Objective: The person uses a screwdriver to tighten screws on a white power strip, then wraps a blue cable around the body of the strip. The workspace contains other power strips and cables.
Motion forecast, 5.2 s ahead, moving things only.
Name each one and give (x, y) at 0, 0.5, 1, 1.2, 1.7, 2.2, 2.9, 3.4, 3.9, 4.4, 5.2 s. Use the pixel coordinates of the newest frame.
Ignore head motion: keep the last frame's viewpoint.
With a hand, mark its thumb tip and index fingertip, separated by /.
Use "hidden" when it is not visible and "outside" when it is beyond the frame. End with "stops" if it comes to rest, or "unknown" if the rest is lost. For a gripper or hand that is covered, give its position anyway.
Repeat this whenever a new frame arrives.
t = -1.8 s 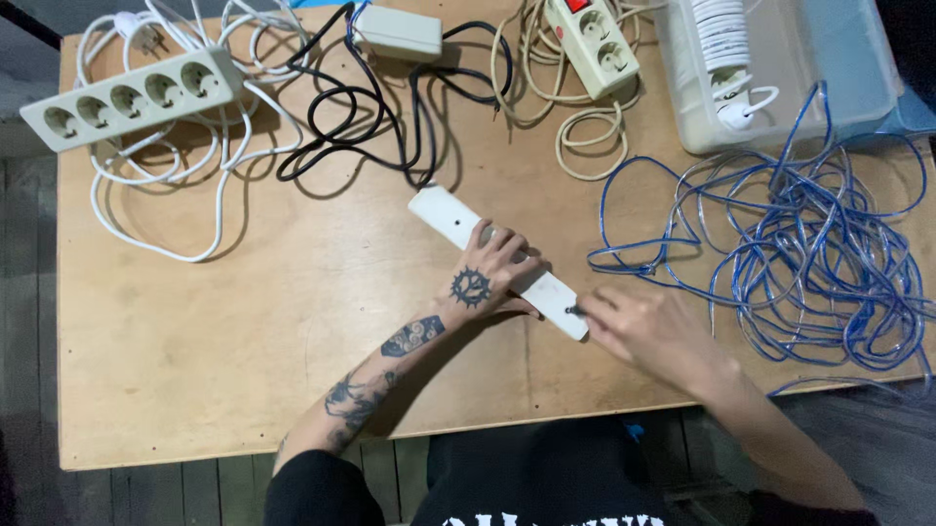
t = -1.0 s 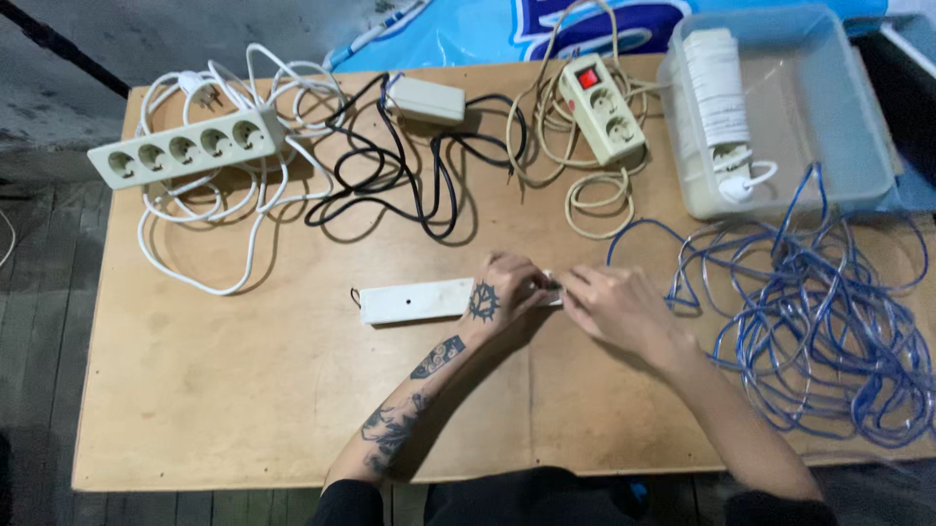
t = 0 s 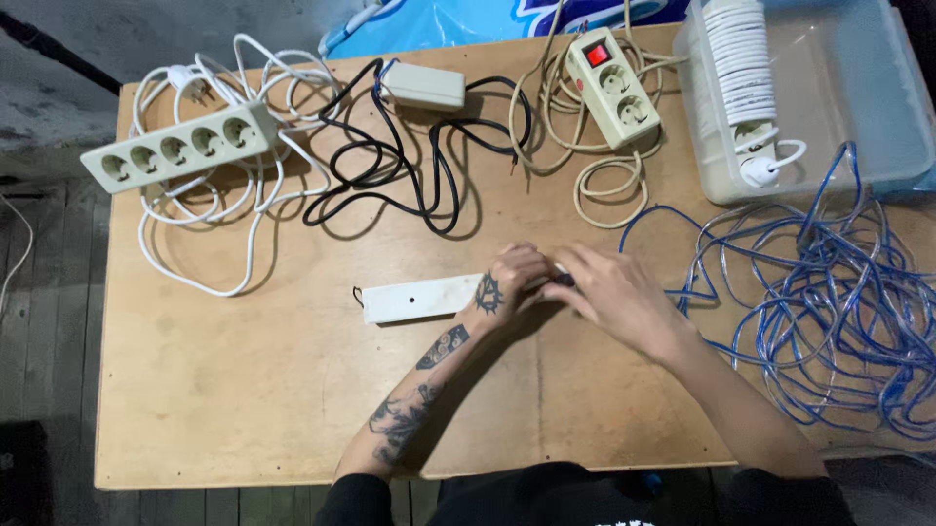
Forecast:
white five-socket power strip with red switch: (467, 294) (464, 294) (469, 292) (466, 293) (474, 276) (555, 238) (525, 284) (521, 301) (519, 304) (473, 255) (557, 347)
small dark screwdriver: (562, 278) (565, 280) (570, 275) (571, 269) (935, 142) outside hidden hidden hidden hidden hidden
long tangled blue cable: (826, 310) (826, 310) (826, 310) (826, 310) (826, 310) (826, 310) (863, 296) (844, 315) (819, 303) (824, 301) (840, 301)
left hand: (555, 291)/(551, 275) (557, 290)/(557, 272) (557, 282)/(552, 272) (562, 289)/(556, 267) (536, 294)/(535, 238) (549, 184)/(571, 184) (527, 237)/(520, 229) (522, 256)/(518, 238) (517, 258)/(486, 222) (415, 246)/(401, 240) (593, 334)/(579, 254)
right hand: (548, 294)/(561, 259) (555, 293)/(572, 277) (554, 277)/(579, 273) (557, 272)/(581, 274) (934, 141)/outside outside (679, 319)/(678, 295) (797, 266)/(797, 273) (589, 210)/(590, 201) (569, 271)/(588, 213) (606, 293)/(588, 238)

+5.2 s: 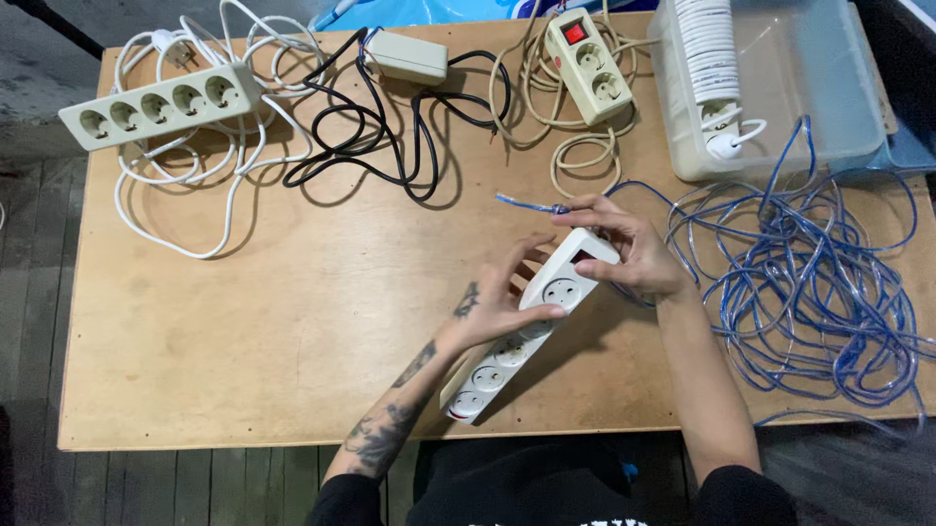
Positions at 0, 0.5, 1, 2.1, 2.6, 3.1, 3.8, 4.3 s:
white five-socket power strip with red switch: (529, 329) (531, 340) (524, 347) (536, 347) stops
long tangled blue cable: (797, 285) (790, 275) (777, 273) (790, 278) stops
left hand: (564, 316)/(553, 238) (533, 282)/(517, 227) (513, 255)/(509, 244) (525, 257)/(522, 246) (504, 242)/(509, 250) (495, 265)/(514, 232) (505, 250)/(521, 253) (504, 250)/(520, 257)
right hand: (577, 276)/(561, 222) (591, 228)/(599, 205) (547, 270)/(552, 247) (555, 257)/(557, 240) (584, 256)/(583, 246) (574, 258)/(577, 252) (574, 254)/(572, 250) (581, 254)/(576, 253)

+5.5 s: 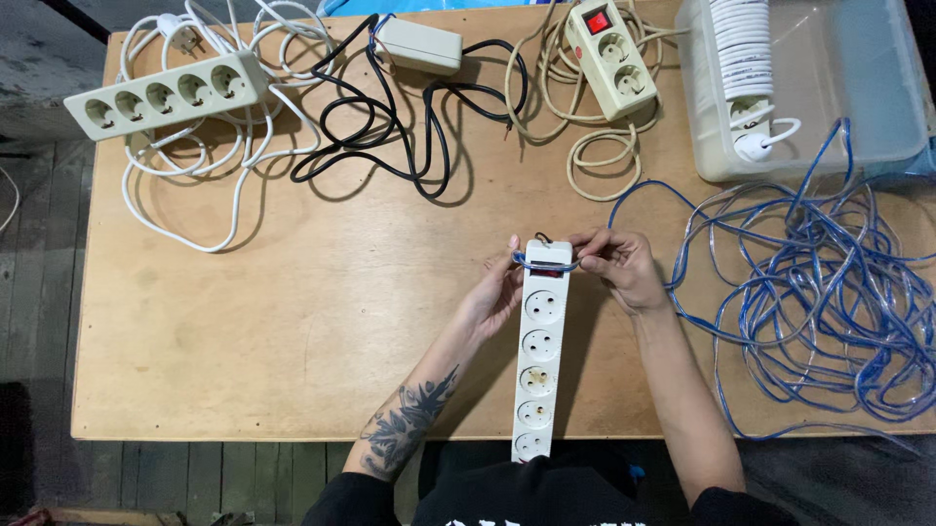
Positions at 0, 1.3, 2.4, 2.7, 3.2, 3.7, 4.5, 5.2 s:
white five-socket power strip with red switch: (540, 354) (536, 354) (519, 363) (517, 358) (514, 355) (600, 332) (673, 201) (645, 189)
left hand: (513, 239)/(536, 252) (530, 267)/(535, 231) (497, 289)/(532, 257) (500, 285)/(523, 254) (497, 278)/(515, 254) (462, 219)/(498, 210) (500, 219)/(512, 190) (490, 225)/(513, 218)
right hand: (580, 260)/(582, 252) (576, 266)/(575, 260) (516, 274)/(507, 265) (522, 272)/(521, 267) (512, 256)/(509, 249) (527, 253)/(532, 227) (546, 240)/(553, 219) (542, 259)/(540, 244)

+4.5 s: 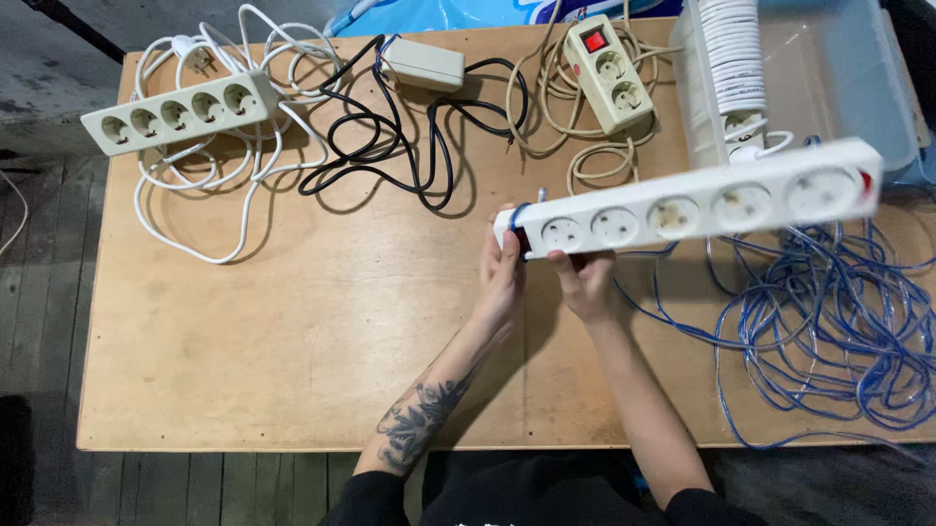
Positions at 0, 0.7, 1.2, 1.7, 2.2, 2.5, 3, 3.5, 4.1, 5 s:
white five-socket power strip with red switch: (673, 213) (646, 203) (604, 144) (626, 171) (635, 242) (626, 247) (620, 245) (596, 306) (591, 330) (502, 267)
left hand: (506, 230)/(517, 204) (496, 237)/(518, 232) (499, 228)/(510, 215) (535, 242)/(526, 216) (548, 262)/(540, 245) (540, 272)/(537, 243) (530, 253)/(520, 222) (501, 274)/(504, 248) (472, 264)/(485, 252) (386, 242)/(417, 244)
right hand: (550, 252)/(557, 232) (546, 270)/(545, 256) (549, 271)/(550, 268) (560, 269)/(558, 284) (563, 269)/(565, 242) (555, 255)/(553, 228) (534, 245)/(540, 229) (589, 256)/(571, 236) (644, 226)/(643, 201) (734, 230)/(738, 225)

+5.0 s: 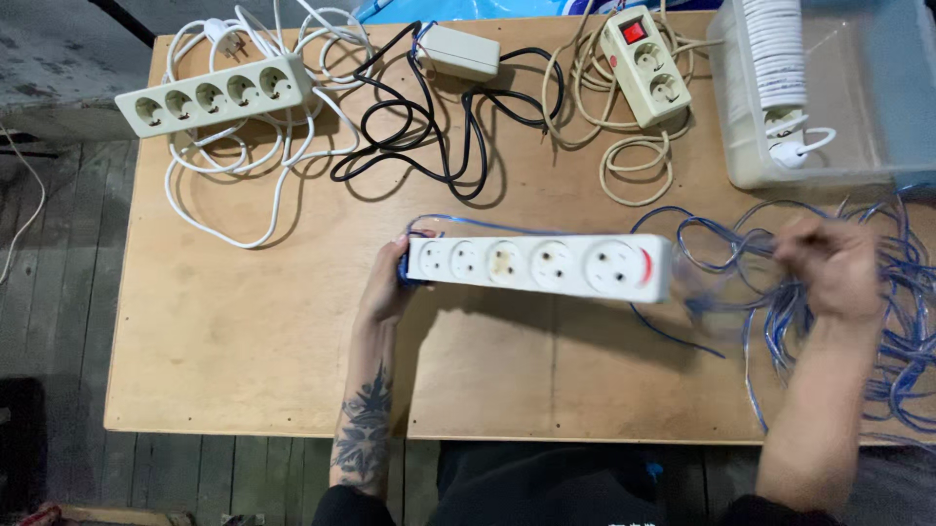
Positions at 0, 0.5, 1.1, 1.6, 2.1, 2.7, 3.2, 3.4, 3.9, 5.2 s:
white five-socket power strip with red switch: (519, 263) (375, 215) (469, 197) (236, 139) (486, 208) (683, 349) (704, 320) (696, 335) (686, 263) (585, 186)
long tangled blue cable: (841, 304) (838, 304) (856, 316) (857, 318) (856, 311) (834, 312) (838, 311) (848, 309) (844, 328) (834, 323)
left hand: (404, 235)/(434, 237) (311, 243)/(336, 234) (354, 238)/(390, 224) (284, 246)/(310, 226) (337, 251)/(366, 234) (529, 293)/(534, 280) (543, 286)/(542, 266) (545, 289)/(538, 267) (514, 274)/(504, 242) (503, 239)/(483, 225)
right hand: (762, 233)/(767, 229) (842, 207)/(898, 196) (707, 225)/(741, 183) (799, 181)/(808, 177) (869, 219)/(925, 184) (551, 278)/(555, 238) (564, 262)/(563, 251) (566, 262)/(571, 253) (548, 311)/(559, 266) (539, 309)/(540, 287)

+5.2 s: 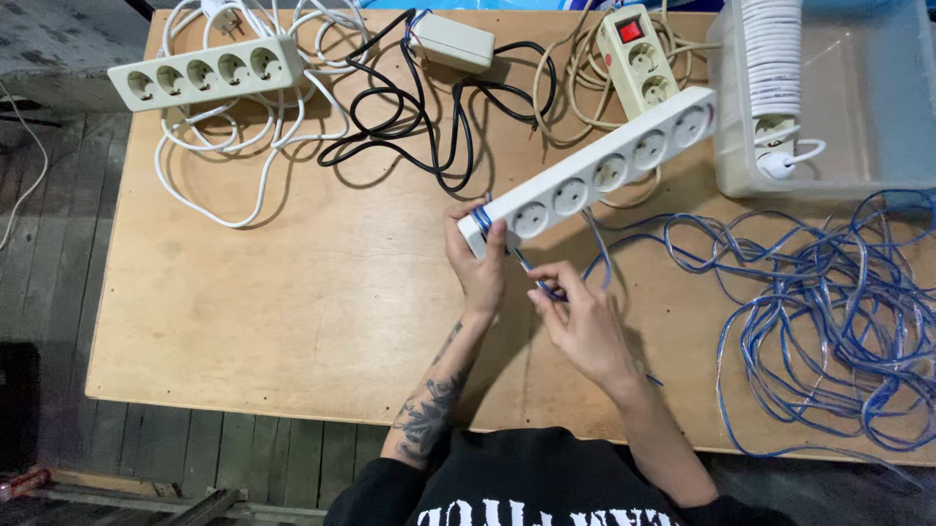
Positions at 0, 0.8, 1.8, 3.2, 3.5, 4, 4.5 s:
white five-socket power strip with red switch: (588, 171) (616, 222) (610, 270) (589, 271) (620, 338) (625, 349) (634, 352)
long tangled blue cable: (826, 319) (824, 315) (836, 315) (874, 317) (865, 319) (851, 311) (845, 313)
left hand: (502, 220)/(483, 206) (521, 224)/(516, 207) (550, 275)/(532, 228) (519, 263)/(503, 228) (521, 288)/(519, 249) (519, 281)/(520, 253) (535, 297)/(538, 254)
right hand: (535, 292)/(536, 270) (538, 269)/(542, 257) (544, 267)/(551, 236) (708, 263)/(721, 256) (690, 198)/(700, 200) (589, 241)/(590, 205) (558, 243)/(562, 235)

